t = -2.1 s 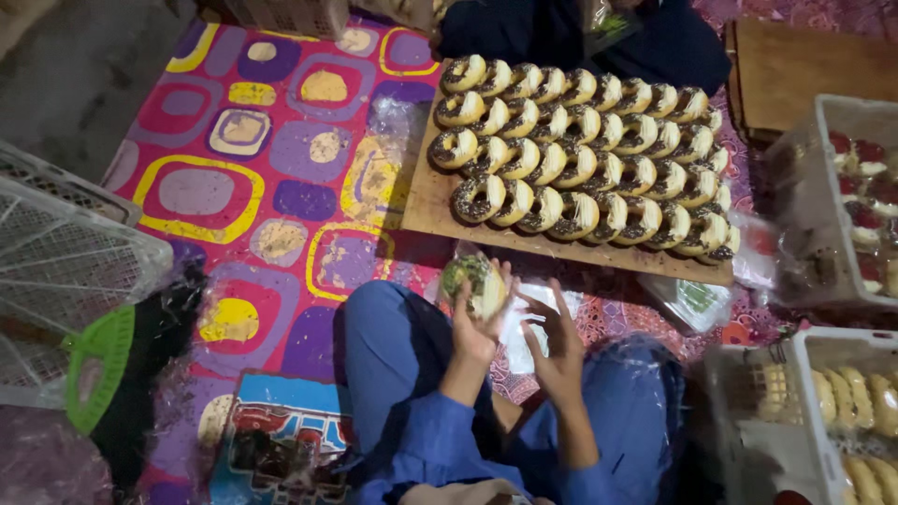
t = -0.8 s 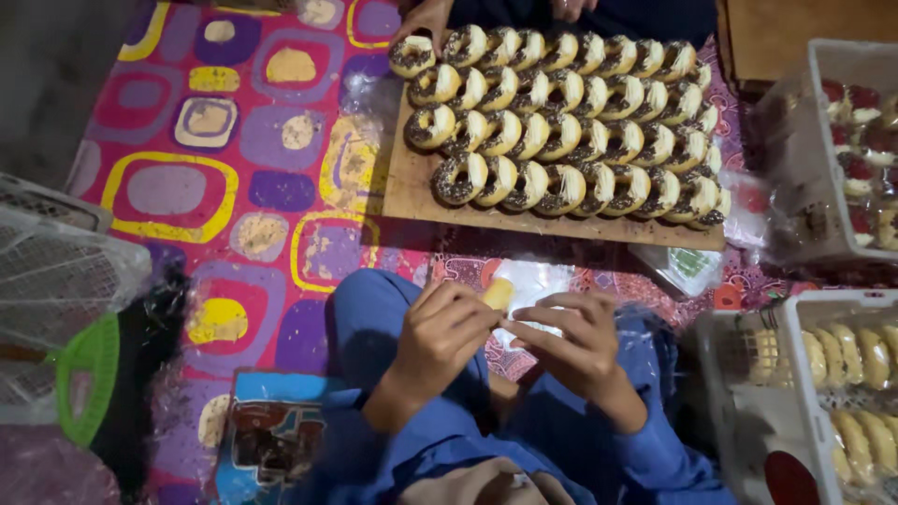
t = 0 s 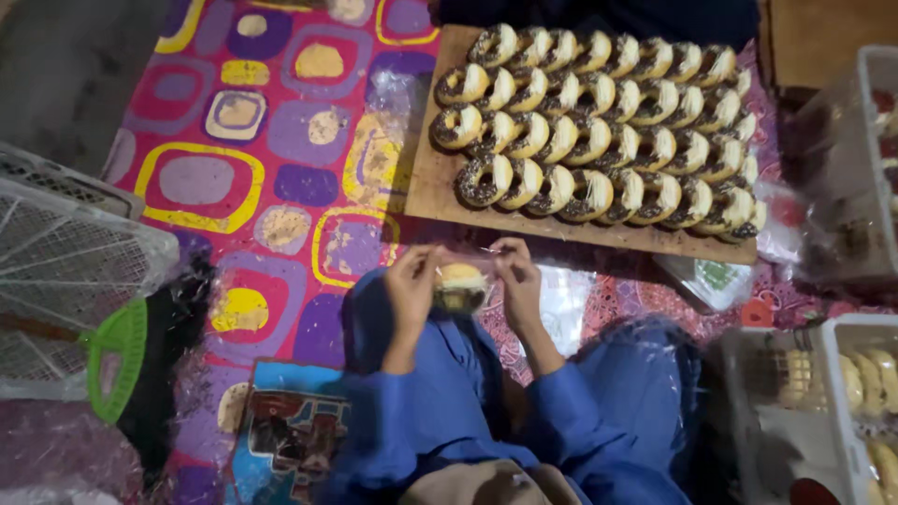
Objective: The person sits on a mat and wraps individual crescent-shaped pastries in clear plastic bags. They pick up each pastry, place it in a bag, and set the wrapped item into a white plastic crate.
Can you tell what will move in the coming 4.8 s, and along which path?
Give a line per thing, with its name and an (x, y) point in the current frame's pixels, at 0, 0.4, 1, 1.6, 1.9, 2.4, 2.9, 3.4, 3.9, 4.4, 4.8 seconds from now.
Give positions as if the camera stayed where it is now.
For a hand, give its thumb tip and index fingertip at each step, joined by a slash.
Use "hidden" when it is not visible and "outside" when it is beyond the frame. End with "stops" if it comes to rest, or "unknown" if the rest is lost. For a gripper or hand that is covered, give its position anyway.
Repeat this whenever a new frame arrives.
chocolate and cream donut in clear bag: (459, 286) (461, 289) (482, 269) (482, 269) (482, 269) (482, 269) (482, 269) (482, 269) hidden hidden hidden
chocolate and cream donut: (483, 180) (483, 180) (483, 180) (469, 163) (459, 263) (473, 270) (533, 365) (552, 318) (467, 298) (469, 274) (483, 269)
clear plastic bag with green logo: hidden (550, 317) (584, 316) (370, 252) (414, 257) (471, 261) (534, 365) (547, 323) (467, 302) (469, 274) (483, 269)
left hand: (436, 253)/(438, 252) (445, 285)/(437, 289) (576, 353)/(587, 336) (339, 255)/(363, 244) (384, 252)/(417, 219) (454, 276)/(470, 226) (538, 319)/(532, 308) (538, 340)/(538, 331) (450, 262)/(448, 266) (444, 277)/(434, 282) (532, 294)/(524, 272)
right hand: (485, 278)/(489, 284) (528, 313)/(534, 293) (550, 325)/(550, 296) (474, 193)/(488, 130) (460, 287)/(506, 227) (499, 315)/(550, 250) (570, 326)/(576, 280) (552, 346)/(558, 332) (507, 295)/(509, 271) (520, 305)/(529, 284) (544, 331)/(549, 327)

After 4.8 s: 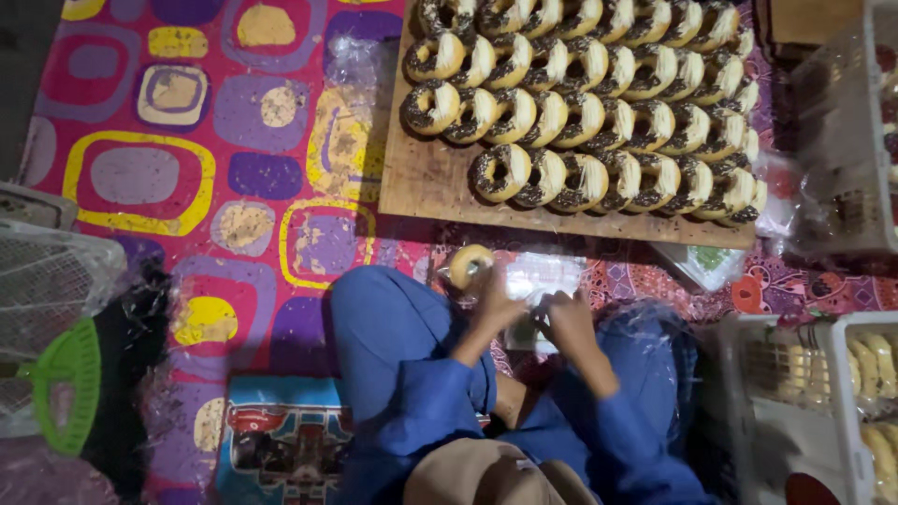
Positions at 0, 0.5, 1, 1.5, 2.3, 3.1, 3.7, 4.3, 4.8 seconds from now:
chocolate and cream donut: (501, 173) (501, 173) (477, 250) (477, 284) (555, 382) (458, 300) (472, 270) stops
chocolate and cream donut: (542, 178) (542, 178) (542, 178) (542, 178) (542, 178) (542, 178) (542, 178) (542, 178) (519, 176)
clear plastic bag with green logo: (537, 306) (438, 267) (387, 256) (471, 277) (557, 388) (459, 307) (473, 270) stops
clear plastic bag with green logo: hidden hidden hidden hidden hidden hidden (537, 300) (549, 298) (394, 258)
left hand: (525, 289)/(514, 266) (392, 246)/(400, 237) (356, 251)/(367, 236) (458, 281)/(467, 228) (562, 365)/(553, 350) (437, 267)/(434, 270) (451, 263)/(444, 258) (550, 309)/(549, 275) (363, 248)/(380, 237)
right hand: (538, 323)/(542, 318) (481, 288)/(494, 237) (466, 273)/(524, 191) (482, 323)/(553, 249) (607, 345)/(605, 308) (497, 300)/(495, 271) (522, 289)/(527, 279) (540, 307)/(564, 265) (521, 216)/(549, 139)

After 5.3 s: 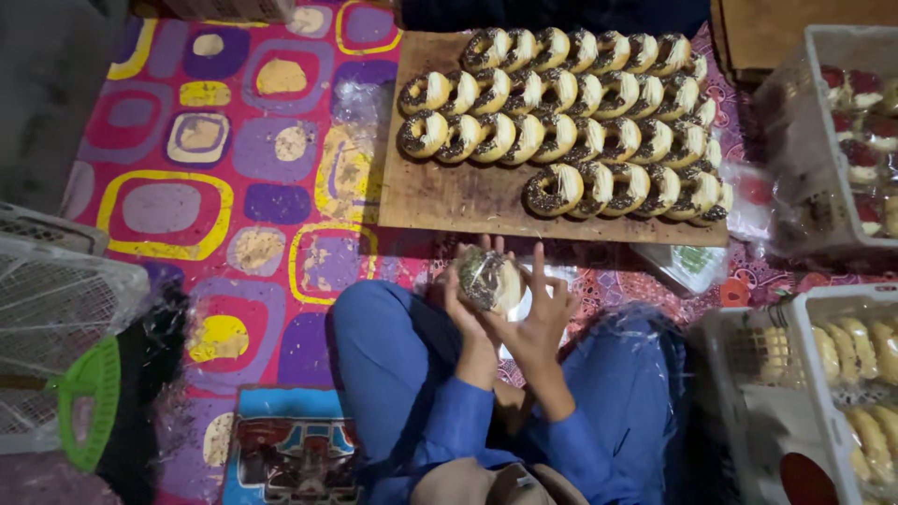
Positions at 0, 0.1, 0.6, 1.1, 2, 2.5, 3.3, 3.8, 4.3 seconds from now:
chocolate and cream donut in clear bag: hidden hidden hidden hidden hidden hidden hidden (564, 328) outside
chocolate and cream donut: hidden hidden hidden hidden hidden hidden hidden (564, 320) (724, 502)
chocolate and cream donut: (473, 277) (473, 277) (473, 277) (473, 277) (473, 277) (473, 277) (527, 290) (573, 301) (741, 481)
chocolate and cream donut: (490, 282) (489, 292) (500, 299) (493, 290) (513, 344) (458, 330) (478, 278) (579, 287) (765, 457)
clear plastic bag with green logo: hidden hidden hidden hidden hidden hidden hidden (564, 320) (724, 502)
clear plastic bag with green logo: (472, 279) (472, 279) (472, 279) (472, 279) (472, 279) (472, 279) (528, 291) (573, 302) (743, 481)
clear plastic bag with green logo: (481, 276) (480, 284) (490, 287) (486, 283) (511, 341) (458, 332) (478, 279) (577, 289) (752, 455)
left hand: (449, 274)/(460, 246) (442, 272)/(447, 238) (482, 300)/(497, 246) (498, 311)/(502, 264) (503, 336)/(505, 325) (439, 286)/(440, 285) (473, 277)/(454, 260) (549, 344)/(538, 272) outside/(732, 396)
right hand: (482, 317)/(545, 253) (489, 322)/(549, 251) (504, 330)/(574, 264) (535, 325)/(609, 271) (528, 341)/(529, 327) (494, 336)/(490, 307) (485, 283)/(498, 290) (544, 347)/(581, 301) outside/(765, 481)

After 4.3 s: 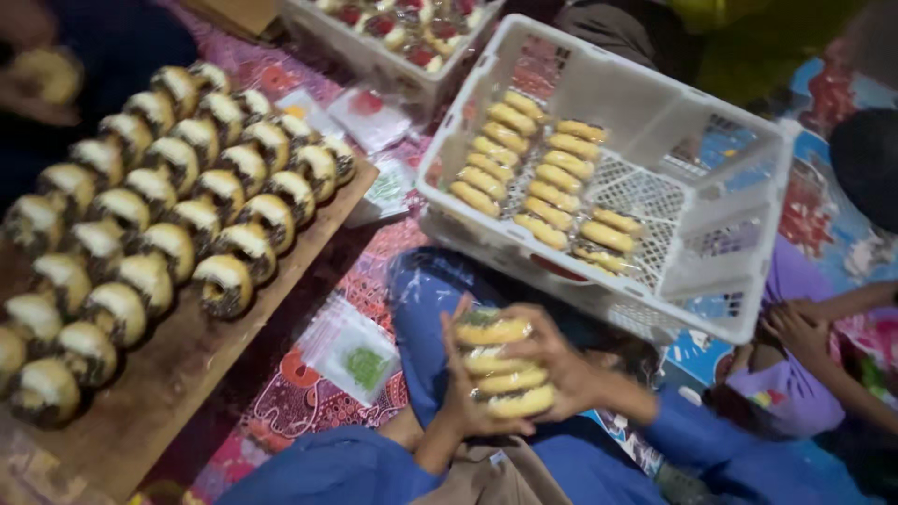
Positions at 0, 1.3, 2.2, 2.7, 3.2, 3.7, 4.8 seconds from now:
chocolate and cream donut in clear bag: (519, 403) (614, 196) (605, 202) (605, 202) hidden hidden hidden
chocolate and cream donut: (511, 380) (620, 184) hidden hidden hidden hidden hidden
chocolate and cream donut: (501, 359) (624, 167) (616, 166) (597, 190) hidden hidden hidden
chocolate and cream donut: (492, 330) (630, 152) (623, 150) (611, 182) stops
chocolate and cream donut: (222, 286) (222, 286) (222, 286) (222, 286) (222, 286) (222, 286) (306, 413)
clear plastic bag with green logo: (511, 380) (620, 184) hidden hidden hidden hidden hidden
clear plastic bag with green logo: (501, 359) (624, 167) (616, 166) (597, 190) hidden hidden hidden
clear plastic bag with green logo: (492, 330) (630, 151) (623, 150) (603, 173) hidden hidden hidden
clear plastic bag with green logo: (351, 353) (351, 353) (351, 353) (351, 353) (360, 362) (369, 354) (273, 440)
left hand: (536, 414)/(454, 302) (257, 451)/(261, 427) (257, 479)/(263, 455) outside/(262, 490) outside (390, 369)/(386, 351) (242, 452)/(235, 434)
right hand: (515, 420)/(511, 337) (633, 173)/(643, 166) (609, 176)/(627, 138) (485, 324)/(470, 313) (346, 366)/(338, 359) (379, 378)/(343, 359) (319, 450)/(284, 367)

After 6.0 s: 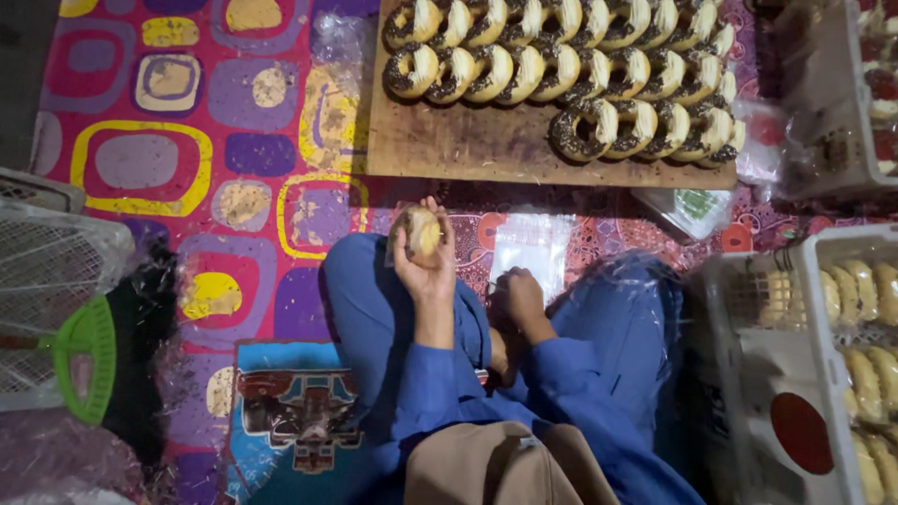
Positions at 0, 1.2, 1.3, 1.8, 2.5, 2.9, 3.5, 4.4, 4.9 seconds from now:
chocolate and cream donut: (421, 234) (437, 243) (443, 236) (520, 306) (534, 268) (500, 253) (475, 257) (410, 260) (456, 224)
clear plastic bag with green logo: (421, 234) (432, 243) (438, 235) (521, 308) (535, 275) (500, 258) (474, 262) (410, 260) (456, 224)
left hand: (399, 232)/(412, 207) (436, 249)/(452, 225) (447, 254)/(462, 233) (493, 286)/(503, 280) (524, 282)/(519, 265) (496, 275)/(499, 266) (477, 290)/(467, 287) (396, 259)/(390, 269) (470, 241)/(446, 215)
right hand: (496, 294)/(504, 293) (476, 266)/(497, 258) (478, 266)/(513, 259) (529, 294)/(522, 246) (539, 289)/(539, 267) (513, 280)/(516, 271) (493, 289)/(482, 276) (448, 258)/(447, 260) (513, 268)/(515, 267)

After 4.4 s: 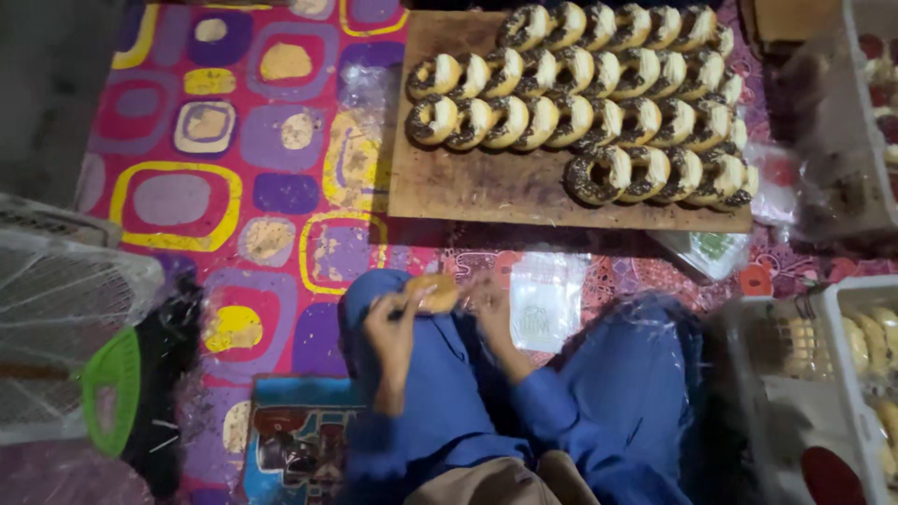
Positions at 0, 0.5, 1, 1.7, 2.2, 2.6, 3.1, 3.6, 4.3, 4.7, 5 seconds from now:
chocolate and cream donut: (431, 293) (476, 258) (476, 257) (476, 257) (476, 257) (476, 257) (476, 257) (476, 257) (476, 257) hidden hidden
chocolate and cream donut: (598, 175) (598, 175) (598, 175) (541, 251) (500, 291) (491, 283) (556, 368) (530, 334) (436, 318) (477, 253) (479, 251)
clear plastic bag with green logo: (431, 293) (476, 258) (476, 259) (476, 259) (476, 259) (476, 259) (476, 259) (476, 259) (476, 259) hidden hidden
clear plastic bag with green logo: (547, 300) (540, 300) (541, 290) (448, 253) (492, 284) (484, 282) (557, 374) (531, 342) (436, 318) (477, 255) (477, 255)
left hand: (418, 292)/(411, 302) (489, 275)/(466, 249) (530, 285)/(517, 256) (415, 246)/(438, 232) (464, 272)/(472, 240) (498, 289)/(503, 248) (555, 317)/(548, 299) (530, 344)/(528, 339) (417, 312)/(408, 325) (460, 252)/(455, 248) (564, 318)/(571, 309)
right hand: (467, 292)/(466, 293) (531, 302)/(533, 302) (541, 304)/(560, 260) (534, 267)/(573, 207) (498, 321)/(541, 254) (534, 321)/(554, 272) (580, 324)/(583, 273) (563, 332)/(564, 316) (464, 321)/(465, 326) (532, 311)/(530, 303) (559, 333)/(552, 319)

